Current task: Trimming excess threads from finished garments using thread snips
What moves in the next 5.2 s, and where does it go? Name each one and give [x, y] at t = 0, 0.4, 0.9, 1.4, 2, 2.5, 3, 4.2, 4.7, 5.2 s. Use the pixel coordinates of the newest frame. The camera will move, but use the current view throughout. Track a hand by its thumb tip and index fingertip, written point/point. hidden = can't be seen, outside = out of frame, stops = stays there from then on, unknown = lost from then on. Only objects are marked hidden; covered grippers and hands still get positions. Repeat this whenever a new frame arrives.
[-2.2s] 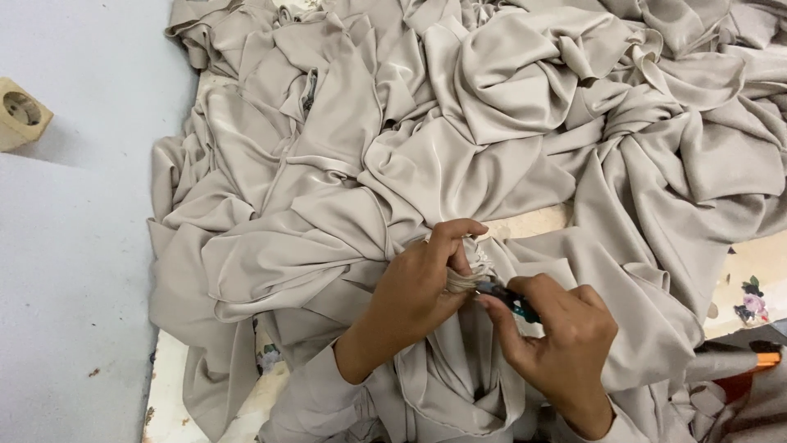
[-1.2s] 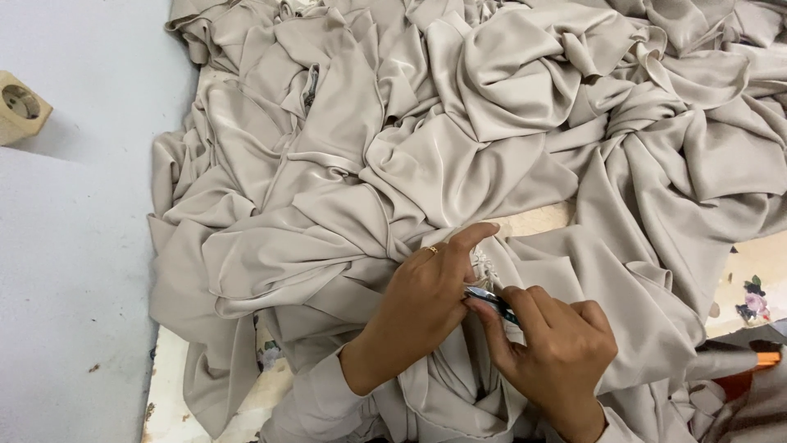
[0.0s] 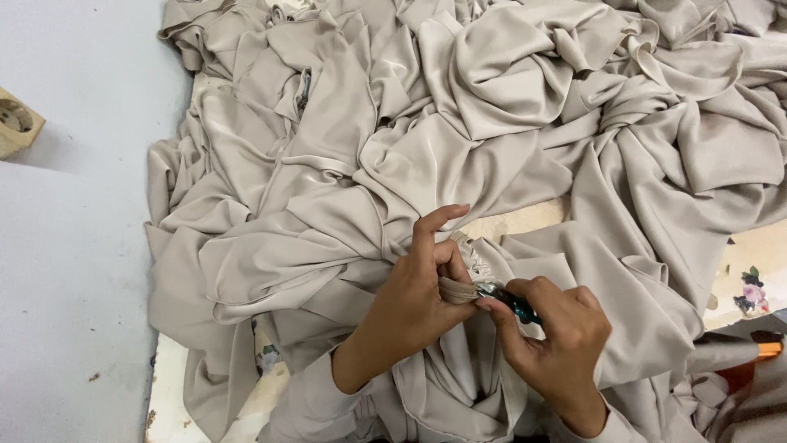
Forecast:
black and teal thread snips: [510, 302] [520, 305] [504, 294] [503, 299] [516, 355] [513, 303] [503, 304] [529, 337] [517, 342] [515, 304]
left hand: [489, 298]/[467, 213] [475, 297]/[453, 201] [472, 292]/[456, 203] [470, 295]/[457, 205] [492, 306]/[467, 211] [472, 289]/[450, 203] [476, 294]/[453, 206] [494, 308]/[462, 212] [487, 300]/[466, 212] [483, 296]/[457, 208]
right hand: [484, 297]/[505, 297] [501, 315]/[508, 301] [496, 294]/[524, 286] [491, 299]/[523, 297] [496, 316]/[482, 314] [496, 306]/[518, 290] [490, 306]/[506, 293] [509, 317]/[497, 316] [486, 307]/[494, 306] [511, 300]/[518, 282]

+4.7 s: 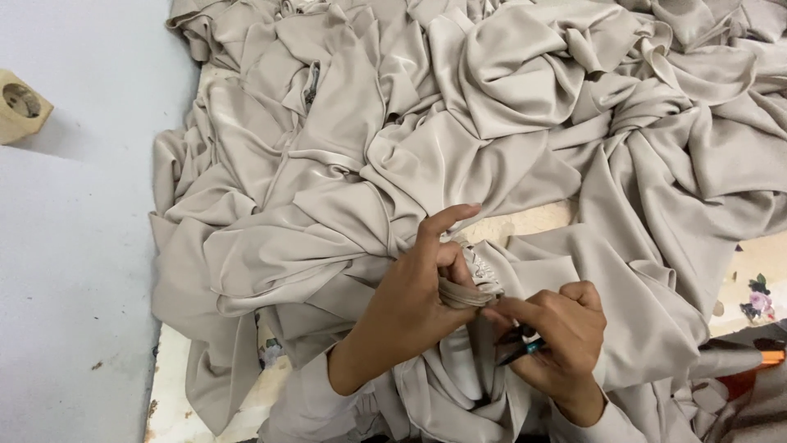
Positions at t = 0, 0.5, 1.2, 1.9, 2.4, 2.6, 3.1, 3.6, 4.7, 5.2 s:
black and teal thread snips: [523, 343] [521, 305] [504, 306] [541, 318] [556, 385] [574, 370] [519, 313] [532, 307] [556, 348] [561, 305]
beige garment with zipper: [461, 359] [459, 354] [460, 357] [464, 358] [467, 365] [472, 367] [474, 363] [484, 366] [491, 375] [478, 358]
left hand: [494, 300]/[474, 211] [490, 296]/[466, 206] [482, 301]/[476, 215] [492, 315]/[499, 236] [498, 299]/[514, 302] [489, 308]/[485, 324] [485, 306]/[483, 318] [463, 337]/[473, 349] [476, 335]/[478, 362] [446, 356]/[462, 308]
right hand: [492, 308]/[500, 307] [517, 300]/[524, 282] [520, 288]/[511, 287] [503, 306]/[496, 302] [506, 361]/[519, 362] [534, 395]/[553, 336] [554, 304]/[536, 302] [534, 301]/[541, 283] [501, 334]/[526, 284] [523, 338]/[527, 275]

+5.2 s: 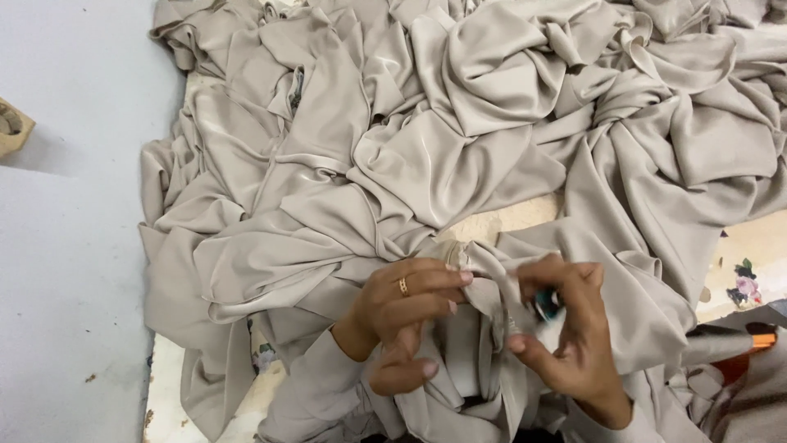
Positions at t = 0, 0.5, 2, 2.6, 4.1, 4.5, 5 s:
black and teal thread snips: [546, 304] [522, 307] [563, 294] [510, 283] [522, 312] [472, 333] [623, 138]
beige garment with zipper: [465, 359] [469, 385] [453, 350] [449, 347] [448, 345] [420, 337] [503, 284]
left hand: [434, 358]/[449, 310] [487, 346]/[490, 352] [458, 255]/[447, 285] [451, 255]/[471, 272] [439, 254]/[403, 246] [353, 208]/[326, 217] [440, 266]/[411, 195]
right hand: [509, 338]/[513, 275] [499, 322]/[502, 307] [519, 258]/[522, 256] [493, 287]/[496, 274] [477, 298]/[475, 303] [435, 353]/[445, 272] [579, 144]/[579, 145]

